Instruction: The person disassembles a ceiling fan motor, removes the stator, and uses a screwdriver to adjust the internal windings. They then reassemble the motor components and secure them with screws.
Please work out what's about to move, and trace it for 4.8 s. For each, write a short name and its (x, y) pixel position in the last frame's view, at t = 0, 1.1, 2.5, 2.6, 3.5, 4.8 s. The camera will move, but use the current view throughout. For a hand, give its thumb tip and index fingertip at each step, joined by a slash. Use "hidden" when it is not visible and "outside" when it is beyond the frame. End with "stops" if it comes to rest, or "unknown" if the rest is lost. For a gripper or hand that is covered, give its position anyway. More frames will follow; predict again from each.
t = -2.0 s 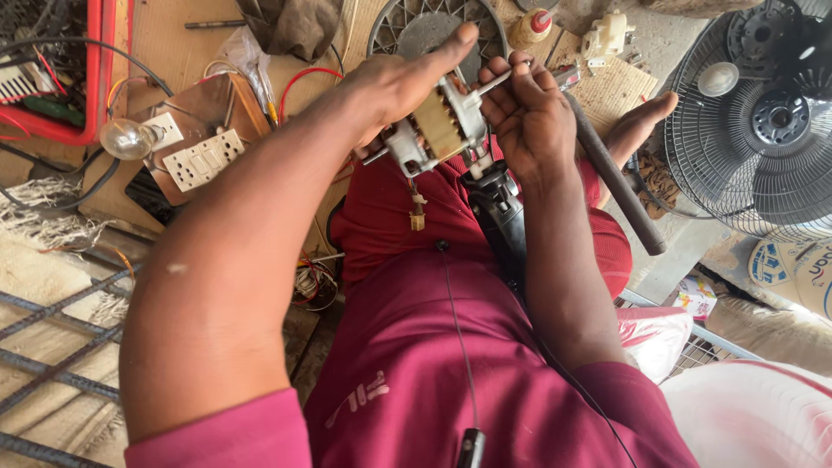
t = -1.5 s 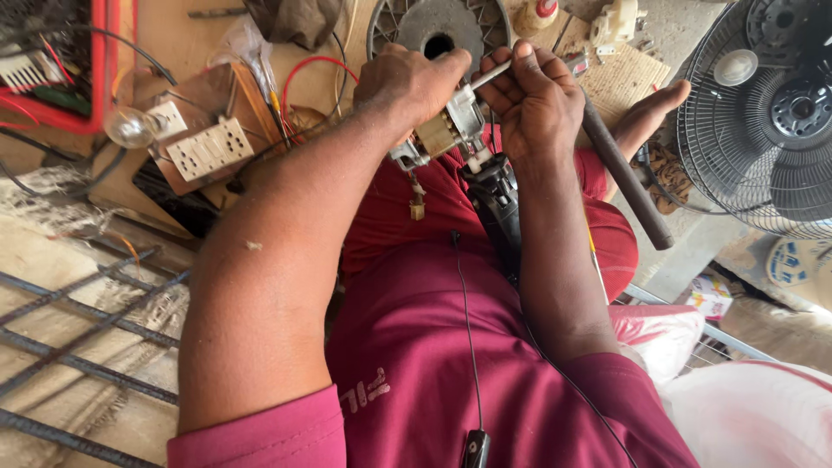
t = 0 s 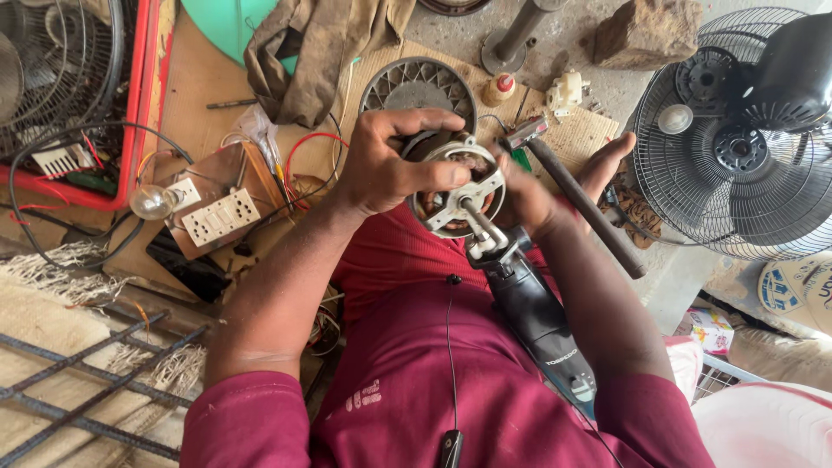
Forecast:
fan motor with copper windings: (455, 186) (430, 135) (456, 110) (453, 113) (412, 116) (443, 120)
silver motor end cover: (459, 192) (431, 136) (467, 103) (463, 105) (422, 113) (452, 117)
black plastic fan stand column: (539, 322) (516, 281) (500, 269) stops
left hand: (453, 174)/(458, 132) (424, 105)/(439, 86) (463, 64)/(462, 66) (465, 61)/(454, 50) (403, 118)/(412, 96) (399, 115)/(410, 100)
right hand: (508, 163)/(469, 158) (492, 150)/(480, 151) (495, 79)/(509, 68) (481, 83)/(498, 73) (439, 108)/(472, 130) (420, 170)/(466, 80)

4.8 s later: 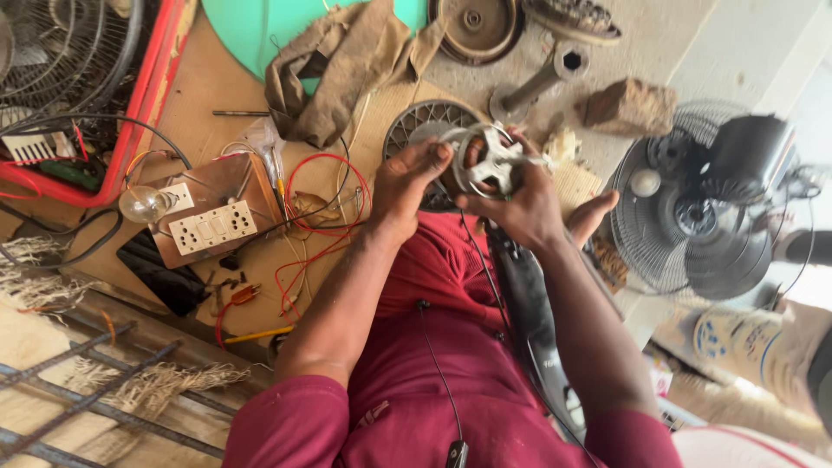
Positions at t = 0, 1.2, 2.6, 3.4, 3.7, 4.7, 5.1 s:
fan motor with copper windings: (484, 161) (442, 201) (502, 143) (451, 146) (461, 144) (456, 156) (457, 153)
silver motor end cover: (493, 160) (417, 192) hidden (452, 146) (460, 143) (449, 151) (451, 149)
black plastic fan stand column: (530, 312) (530, 312) (523, 323) (518, 328) stops
left hand: (446, 150)/(450, 138) (434, 196)/(427, 169) (519, 127)/(498, 135) (455, 125)/(449, 128) (424, 147)/(427, 129) (455, 203)/(431, 175) (452, 195)/(451, 203)
right hand: (461, 203)/(508, 129) (484, 180)/(453, 199) (537, 159)/(485, 168) (518, 163)/(502, 165) (431, 180)/(496, 101) (429, 140)/(483, 101) (431, 168)/(457, 141)

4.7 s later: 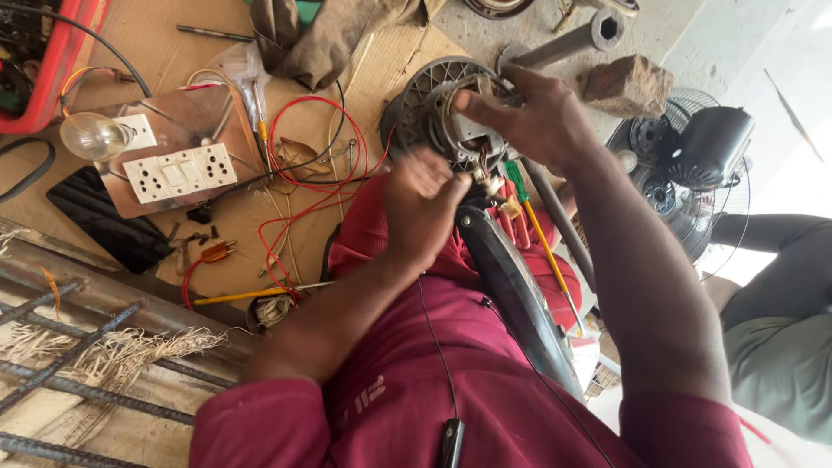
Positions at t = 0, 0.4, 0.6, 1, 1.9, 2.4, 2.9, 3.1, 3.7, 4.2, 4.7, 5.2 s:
fan motor with copper windings: (468, 124) (469, 121) (462, 117) (474, 112) (467, 128) (480, 119) (491, 123) (489, 122) (496, 121) (496, 121) (486, 129) (482, 130)
silver motor end cover: (473, 120) (476, 117) (477, 115) (480, 112) (491, 123) (509, 119) (487, 149) (492, 153) (402, 257) (347, 143) (356, 144) (356, 144)
left hand: (474, 178)/(447, 144) (473, 169)/(471, 178) (486, 172)/(483, 182) (508, 202)/(503, 169) (461, 166)/(470, 160) (466, 161)/(468, 151) (447, 189)/(450, 168) (446, 192)/(447, 182) (399, 211)/(419, 209) (329, 153)/(340, 158) (492, 160)/(477, 82) (488, 155)/(470, 83)
right hand: (460, 105)/(510, 66) (451, 137)/(478, 108) (450, 141)/(476, 86) (459, 131)/(502, 74) (487, 114)/(528, 69) (569, 126)/(561, 82) (548, 146)/(540, 113) (558, 154)/(550, 116) (449, 302)/(430, 281) (534, 141)/(541, 108) (492, 135)/(492, 116) (499, 128)/(496, 109)

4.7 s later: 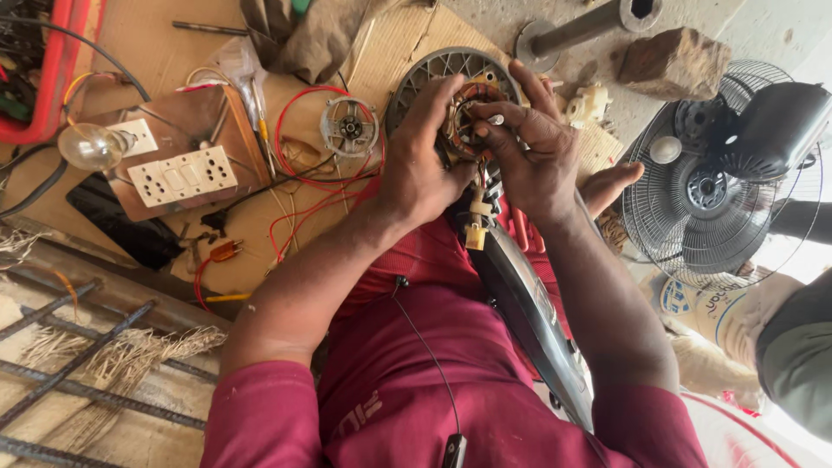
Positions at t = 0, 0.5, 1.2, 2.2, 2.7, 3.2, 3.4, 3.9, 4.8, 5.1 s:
left hand: (479, 160)/(459, 75) (475, 154)/(452, 74) (472, 152)/(447, 68) (463, 154)/(437, 76) (461, 155)/(434, 78) (468, 155)/(432, 79) (461, 155)/(432, 79) (463, 156)/(436, 77) (485, 150)/(451, 78) (492, 144)/(447, 68)
right hand: (479, 132)/(478, 111) (487, 125)/(483, 104) (475, 116)/(481, 100) (458, 116)/(491, 134) (464, 114)/(507, 148) (476, 123)/(470, 121) (506, 123)/(474, 97) (504, 113)/(498, 104) (478, 128)/(484, 113) (468, 144)/(468, 113)

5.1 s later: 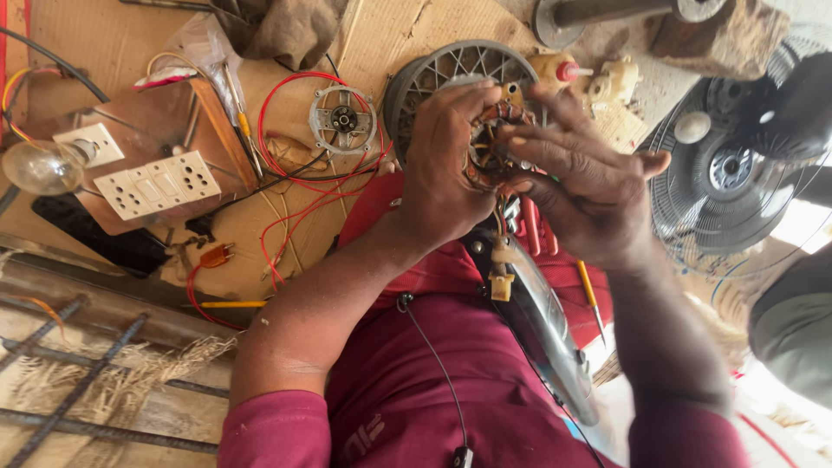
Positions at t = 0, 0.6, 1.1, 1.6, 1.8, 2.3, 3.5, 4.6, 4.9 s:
fan motor with copper windings: (499, 143) (488, 143) (488, 152) (486, 152) (487, 151) (485, 147) (579, 242) (547, 249) (558, 263)
left hand: (534, 173)/(490, 90) (525, 176)/(480, 92) (523, 169)/(480, 91) (532, 185)/(478, 89) (533, 187)/(478, 90) (500, 194)/(450, 77) (566, 288)/(577, 212) (557, 307)/(548, 168) (577, 282)/(571, 197)
right hand: (511, 185)/(515, 149) (488, 195)/(530, 150) (487, 187)/(531, 162) (511, 201)/(530, 162) (511, 194)/(524, 164) (574, 169)/(580, 98) (621, 257)/(620, 198) (578, 251)/(520, 200) (589, 265)/(523, 217)

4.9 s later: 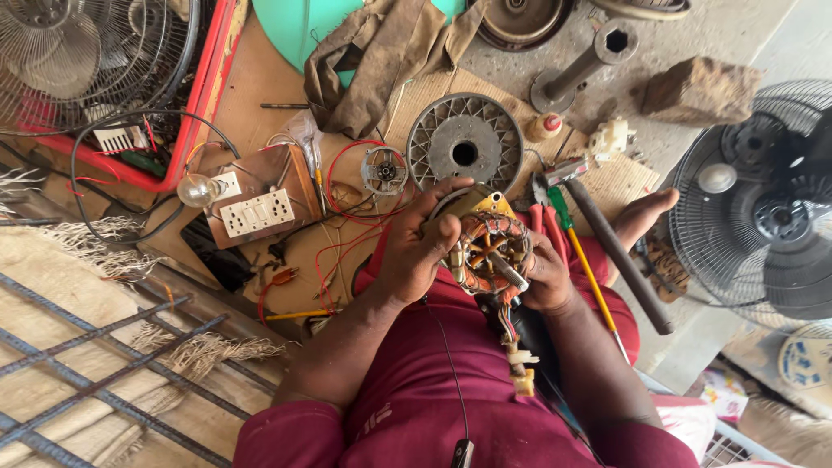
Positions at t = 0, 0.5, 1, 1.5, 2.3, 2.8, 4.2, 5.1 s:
fan motor with copper windings: (486, 250) (483, 259) (493, 215) (489, 157) (472, 157) (466, 154) (453, 147) (453, 155)
black plastic fan stand column: (549, 358) (549, 358) (539, 350) (522, 328) (528, 330) (517, 317) (495, 312) (495, 312)
left hand: (447, 225)/(468, 183) (449, 223)/(470, 191) (461, 182)/(465, 165) (469, 110)/(481, 128) (457, 117)/(470, 125) (462, 113)/(464, 126) (462, 188)/(450, 106) (462, 181)/(451, 110)
right hand: (531, 262)/(484, 234) (525, 272)/(486, 237) (508, 270)/(505, 234) (500, 229)/(461, 197) (483, 237)/(474, 221) (491, 223)/(499, 210) (458, 152)/(455, 138) (455, 148)/(459, 138)

